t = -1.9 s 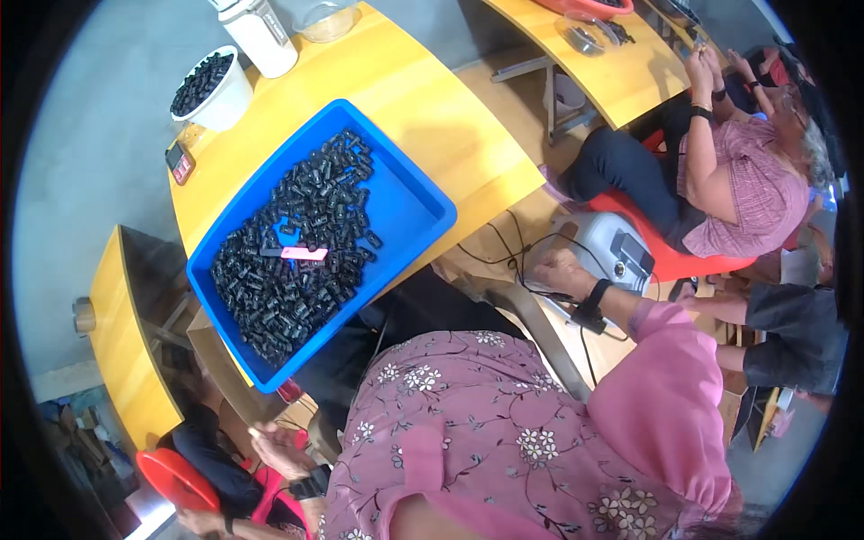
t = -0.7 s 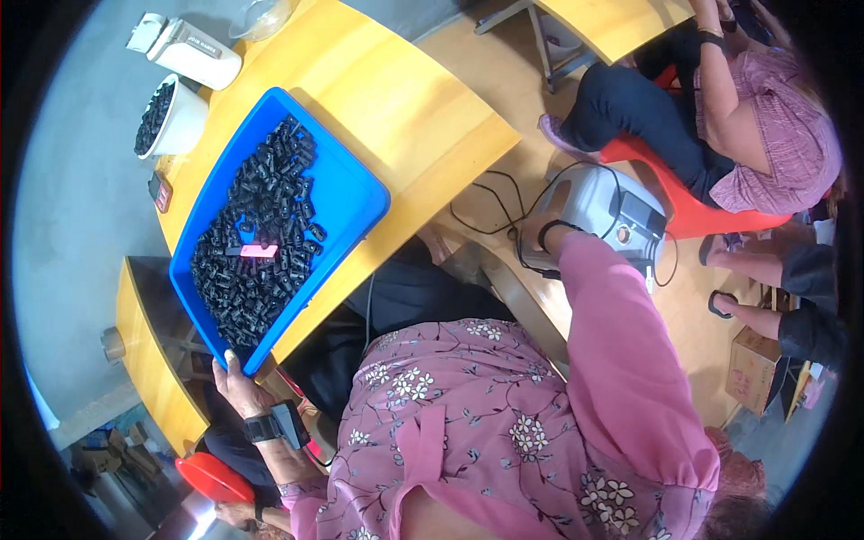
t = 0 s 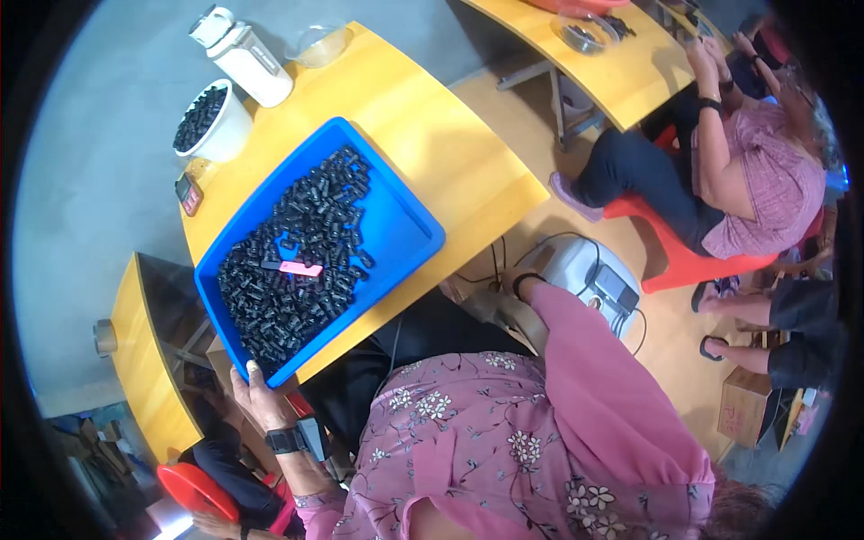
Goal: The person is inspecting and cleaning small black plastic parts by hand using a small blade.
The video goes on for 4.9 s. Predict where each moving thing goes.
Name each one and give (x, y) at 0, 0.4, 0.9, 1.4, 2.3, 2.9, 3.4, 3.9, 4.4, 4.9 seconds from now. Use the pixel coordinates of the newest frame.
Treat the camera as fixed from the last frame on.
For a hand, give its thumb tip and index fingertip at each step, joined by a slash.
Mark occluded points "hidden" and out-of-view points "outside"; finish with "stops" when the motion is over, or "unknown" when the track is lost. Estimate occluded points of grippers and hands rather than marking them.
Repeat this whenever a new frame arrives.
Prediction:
pink-handled utility knife: (294, 269) (294, 269) (294, 269) (294, 269) (289, 268) (292, 257) (289, 244) (279, 229) (266, 259) (277, 261)
left hand: (248, 362)/(246, 352) (253, 364)/(248, 354) (253, 361)/(251, 351) (260, 364)/(255, 351) (205, 377)/(201, 365) (257, 307)/(249, 290) (279, 285)/(278, 273) (287, 282)/(283, 269) (256, 301)/(259, 290) (271, 293)/(273, 286)
right hand: (502, 290)/(503, 283) (502, 290)/(503, 286) (479, 259)/(476, 254) (488, 272)/(486, 270) (300, 274)/(303, 262) (287, 263)/(297, 256) (280, 240)/(272, 248) (269, 228)/(263, 236) (271, 276)/(265, 271) (281, 276)/(285, 274)

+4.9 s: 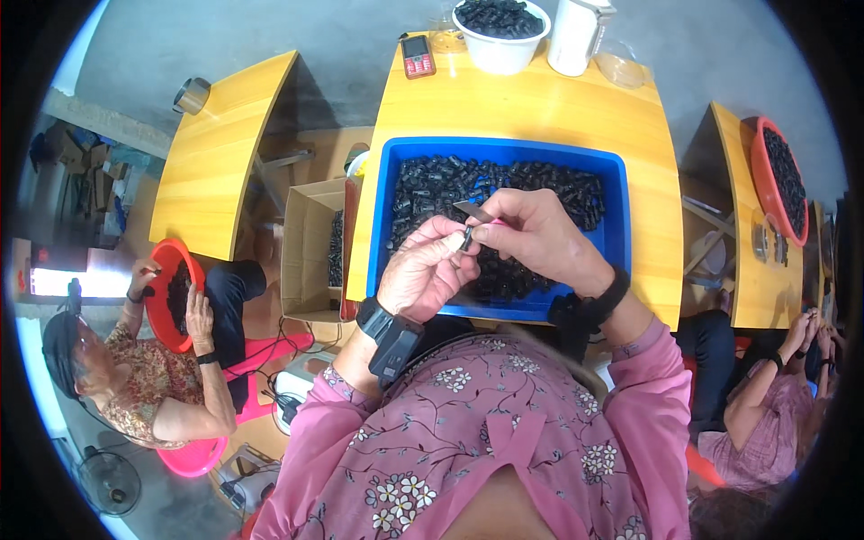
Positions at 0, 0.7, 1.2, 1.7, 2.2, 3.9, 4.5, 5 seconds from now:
pink-handled utility knife: (491, 221) (489, 223) (492, 234) (508, 188) (512, 181) (471, 239) stops
small black plastic part: (467, 238) (468, 239) (465, 233) (462, 229) (463, 227) (457, 227) stops
right hand: (482, 234)/(484, 235) (481, 232)/(483, 234) (493, 239)/(482, 219) (514, 195)/(501, 177) (511, 186)/(505, 174) (476, 241)/(471, 234) stops

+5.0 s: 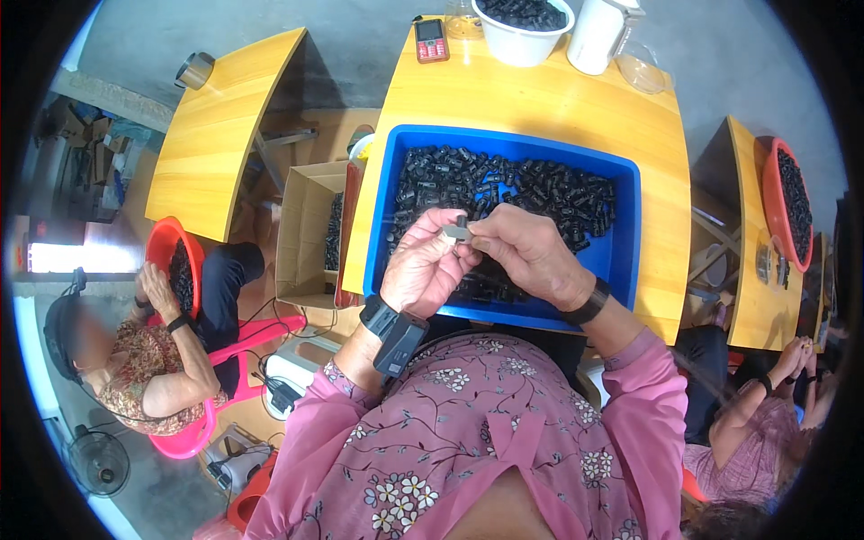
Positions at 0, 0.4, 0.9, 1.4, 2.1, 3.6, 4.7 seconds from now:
pink-handled utility knife: (477, 236) (491, 220) (476, 236) (496, 215) (498, 227) (478, 236) (478, 233)
left hand: (446, 232)/(456, 213) (449, 226)/(462, 215) (446, 232)/(459, 214) (448, 226)/(459, 216) (460, 229)/(464, 232) (448, 230)/(458, 214) (447, 227)/(458, 210)
right hand: (481, 244)/(475, 234) (491, 226)/(489, 216) (482, 242)/(475, 234) (496, 219)/(495, 208) (480, 235)/(490, 234) (482, 240)/(482, 233) (481, 236)/(482, 232)

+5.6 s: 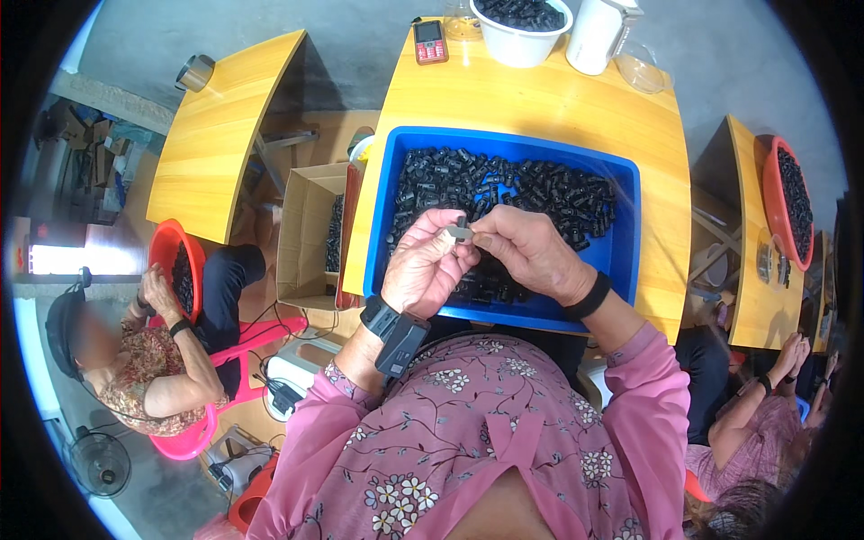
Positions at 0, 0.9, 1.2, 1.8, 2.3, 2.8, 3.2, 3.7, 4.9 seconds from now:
pink-handled utility knife: (479, 236) (494, 228) (494, 232) (494, 230) (494, 229) (498, 223) (498, 227) (498, 215) (489, 238)
small black plastic part: (460, 224) (468, 231) (475, 240) (468, 231) (468, 227) (473, 229) (480, 239) (474, 226) (308, 247)
left hand: (449, 228)/(455, 216) (453, 229)/(460, 223) (462, 236)/(461, 235) (455, 230)/(463, 218) (450, 226)/(459, 219) (457, 232)/(457, 225) (464, 239)/(465, 230) (454, 234)/(464, 218) (301, 247)/(301, 238)
right hand: (480, 240)/(482, 237) (475, 237)/(475, 224) (482, 240)/(487, 238) (480, 244)/(488, 230) (483, 238)/(483, 227) (482, 236)/(486, 220) (486, 234)/(490, 229) (487, 225)/(488, 214) (486, 250)/(490, 238)

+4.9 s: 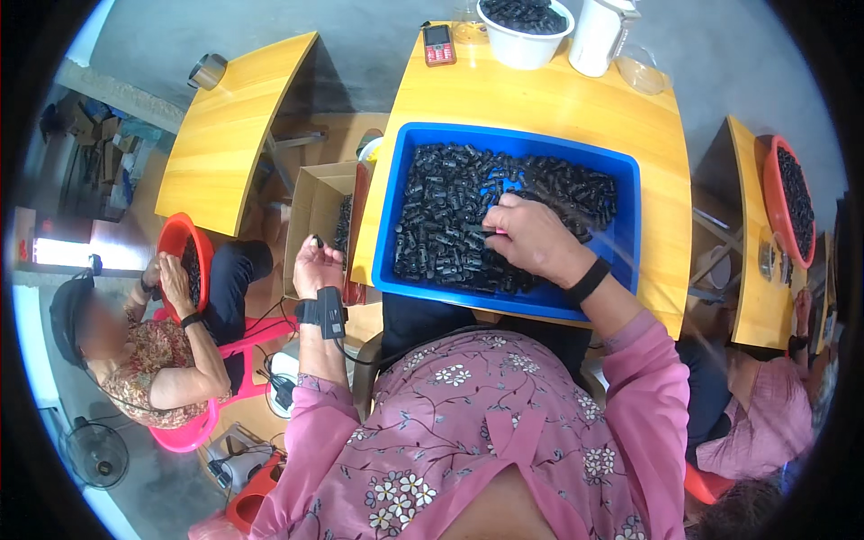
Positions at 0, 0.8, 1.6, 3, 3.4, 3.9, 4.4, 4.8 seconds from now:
pink-handled utility knife: (497, 232) (499, 233) (513, 190) (512, 218) (506, 209) (490, 216) stops
small black plastic part: hidden hidden (491, 211) (483, 222) (484, 221) (474, 205) stops
left hand: (312, 241)/(312, 233) (306, 228)/(304, 216) (478, 218)/(482, 203) (468, 221)/(474, 214) (471, 224)/(480, 213) (456, 211)/(467, 203) stops
right hand: (494, 243)/(497, 232) (502, 236)/(500, 228) (502, 204)/(505, 210) (498, 225)/(497, 216) (494, 217)/(491, 205) stops

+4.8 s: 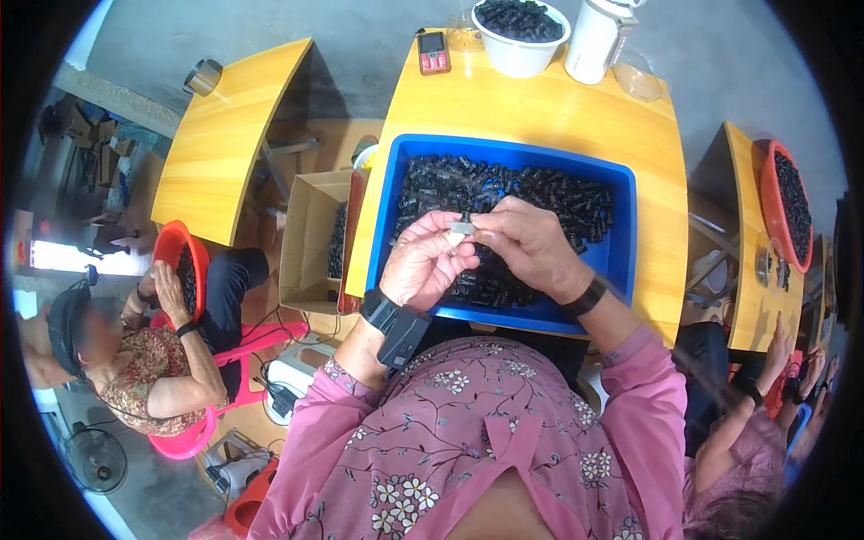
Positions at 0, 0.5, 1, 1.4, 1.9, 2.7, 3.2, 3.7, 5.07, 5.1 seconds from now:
pink-handled utility knife: (483, 232) (485, 231) (481, 230) (482, 231) (498, 209) (498, 220) (496, 221) (480, 233) stops
right hand: (485, 236)/(479, 222) (487, 235)/(478, 222) (485, 235)/(477, 221) (485, 236)/(477, 223) (494, 215)/(492, 203) (487, 226)/(489, 224) (489, 223)/(490, 222) (486, 235)/(486, 229) stops

